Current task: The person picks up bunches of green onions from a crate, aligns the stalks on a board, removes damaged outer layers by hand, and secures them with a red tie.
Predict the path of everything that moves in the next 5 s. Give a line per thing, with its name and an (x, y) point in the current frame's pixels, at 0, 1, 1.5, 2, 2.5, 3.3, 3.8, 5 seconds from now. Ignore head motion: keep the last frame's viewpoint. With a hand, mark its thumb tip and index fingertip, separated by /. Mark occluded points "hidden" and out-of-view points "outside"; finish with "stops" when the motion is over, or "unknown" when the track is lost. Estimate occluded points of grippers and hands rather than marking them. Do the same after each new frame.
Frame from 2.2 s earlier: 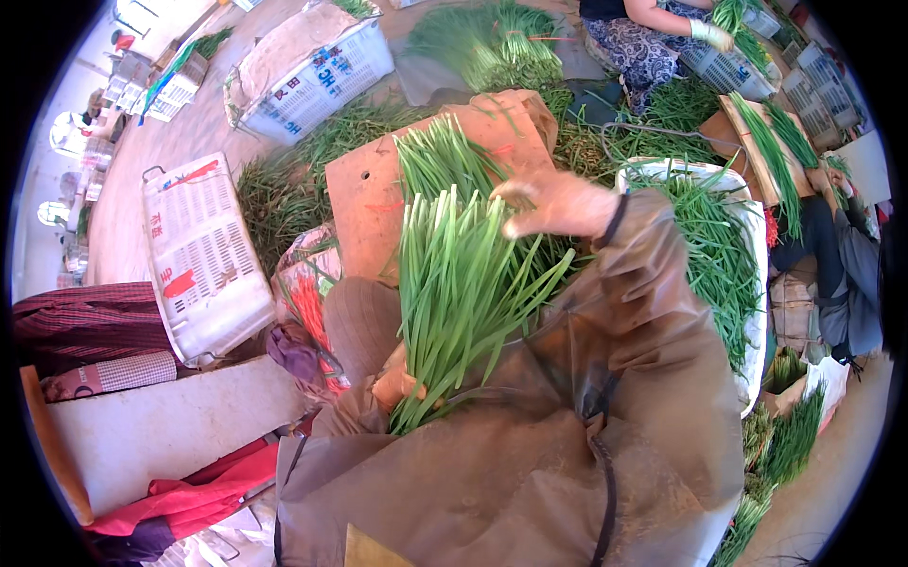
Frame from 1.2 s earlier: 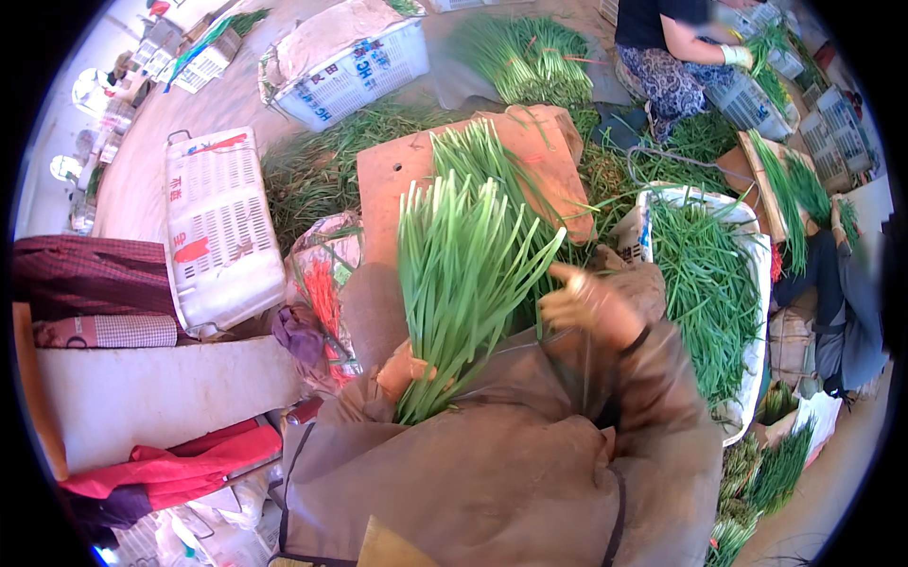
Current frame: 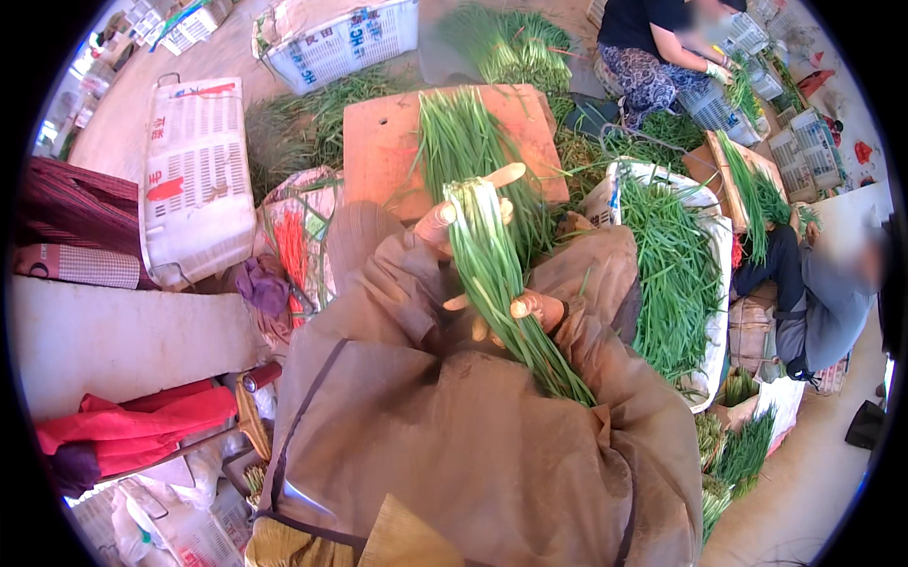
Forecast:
bunch of green onions: (499, 283) (503, 305) (501, 302) (493, 300) (488, 291) (502, 297) (457, 260) (509, 309)
left hand: (446, 211)/(510, 179) (422, 227)/(437, 211) (406, 232)/(417, 215) (426, 228)/(443, 201) (436, 218)/(460, 186) (453, 193)/(470, 175) (450, 175)/(485, 173) (484, 223)/(519, 183)
right hand: (521, 308)/(461, 304) (615, 224)/(605, 219) (635, 186)/(625, 177) (540, 279)/(538, 269) (523, 271)/(516, 256) (624, 171)/(623, 164) (497, 195)/(496, 196) (540, 270)/(532, 248)

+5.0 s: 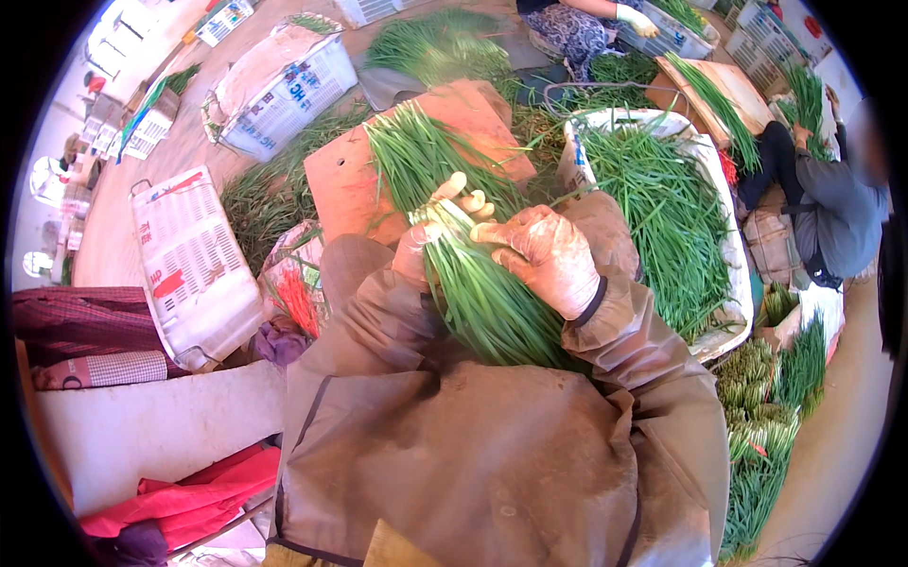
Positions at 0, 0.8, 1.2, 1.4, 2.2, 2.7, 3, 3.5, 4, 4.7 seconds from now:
bunch of green onions: (490, 301) (481, 287) (476, 279) (477, 272) (470, 270) (477, 264) (470, 277) (332, 191) (336, 242) (332, 72)
left hand: (433, 227)/(461, 177) (435, 223)/(464, 196) (431, 215)/(465, 187) (425, 213)/(462, 182) (415, 227)/(453, 194) (426, 214)/(461, 193) (392, 219)/(401, 208) (188, 236)/(196, 229) (154, 275)/(154, 254) (419, 77)/(373, 15)
right hand: (507, 254)/(490, 234) (511, 207)/(494, 215) (491, 195)/(485, 203) (474, 210)/(473, 199) (486, 90)/(489, 85) (402, 166)/(401, 164) (432, 161)/(422, 162) (598, 170)/(584, 159) (512, 184)/(498, 172) (495, 71)/outside

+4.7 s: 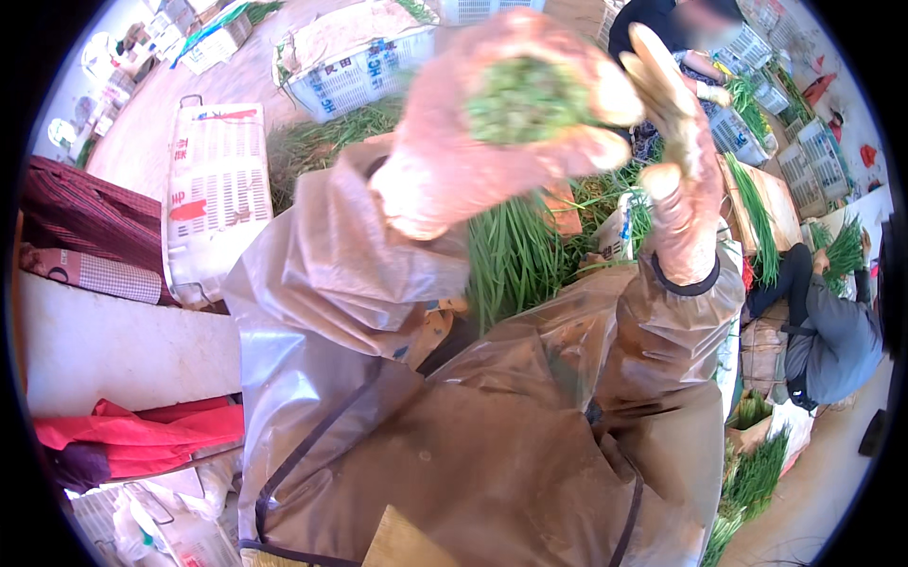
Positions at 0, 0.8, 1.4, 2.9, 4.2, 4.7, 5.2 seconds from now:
bunch of green onions: (525, 106) (496, 196) (478, 215) stops
left hand: (604, 160)/(589, 78) (441, 158)/(437, 161) (472, 174)/(442, 172) (472, 188)/(439, 172) (455, 245)/(461, 213) (518, 342)/(530, 317) (500, 331)/(514, 312)
right hand: (662, 188)/(652, 63) (485, 167)/(500, 144) (487, 189)/(507, 175) (499, 169)/(504, 166) (626, 408)/(642, 405) (643, 404)/(655, 404) (639, 406)/(652, 406)

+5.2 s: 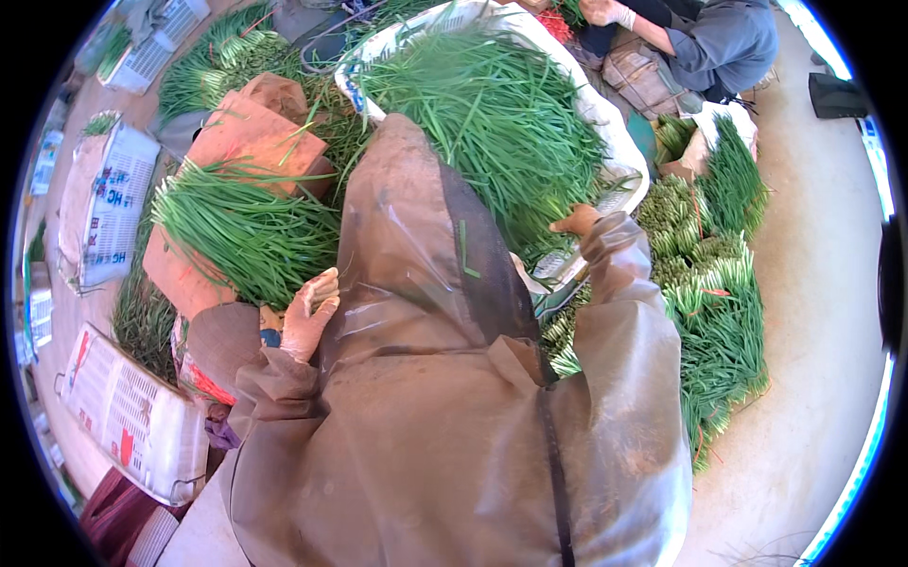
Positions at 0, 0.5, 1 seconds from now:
bunch of green onions: (522, 206) (521, 193) (513, 160)
right hand: (546, 225)/(564, 211) (543, 239)/(567, 218) (567, 238)/(574, 216)

